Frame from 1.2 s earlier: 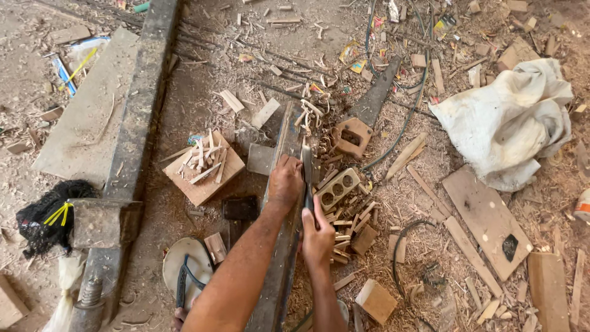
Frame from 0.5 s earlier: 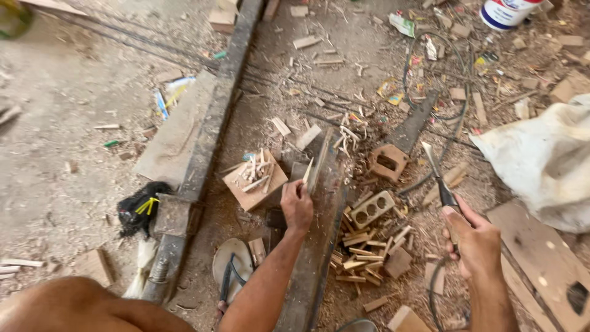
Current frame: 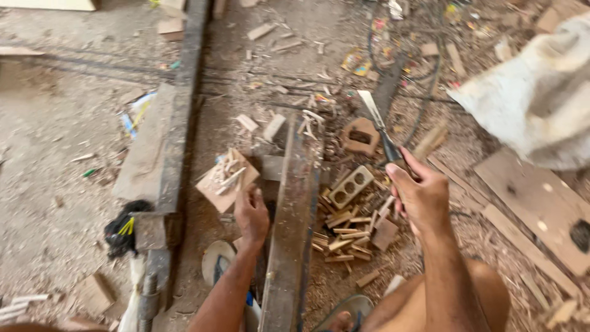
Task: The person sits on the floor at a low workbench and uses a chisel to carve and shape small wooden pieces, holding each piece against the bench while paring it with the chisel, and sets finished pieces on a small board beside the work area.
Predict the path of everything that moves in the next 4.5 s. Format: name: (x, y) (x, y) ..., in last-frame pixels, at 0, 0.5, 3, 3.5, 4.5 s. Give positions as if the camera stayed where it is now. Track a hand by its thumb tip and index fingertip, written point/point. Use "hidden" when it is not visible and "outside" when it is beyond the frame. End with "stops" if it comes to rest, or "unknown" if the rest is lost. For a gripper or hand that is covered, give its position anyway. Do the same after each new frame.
chisel with dark handle: (385, 138) (425, 136) (322, 191) (327, 217) (337, 196)
small pale wooden stick: hidden hidden (296, 153) (307, 176) (314, 156)
left hand: (259, 192)/(256, 188) (323, 218)/(331, 210) (300, 161)/(295, 153) (303, 178)/(307, 173) (313, 161)/(312, 160)
right hand: (389, 169)/(399, 149) (421, 169)/(435, 149) (321, 203)/(338, 184) (326, 244)/(341, 218) (335, 221)/(349, 201)

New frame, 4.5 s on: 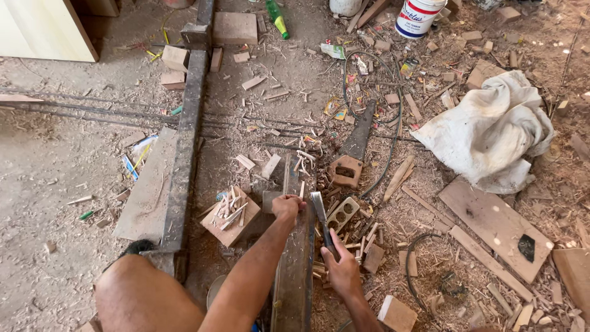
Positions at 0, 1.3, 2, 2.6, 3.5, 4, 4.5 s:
chisel with dark handle: (324, 227) (312, 234) (313, 216) (327, 219) (313, 234) (311, 217) (314, 226)
right hand: (325, 251)/(335, 232) (310, 257)/(320, 240) (311, 242)/(322, 226) (327, 240)/(334, 226) (312, 258)/(321, 242) (313, 241)/(321, 227) (315, 246)/(322, 230)

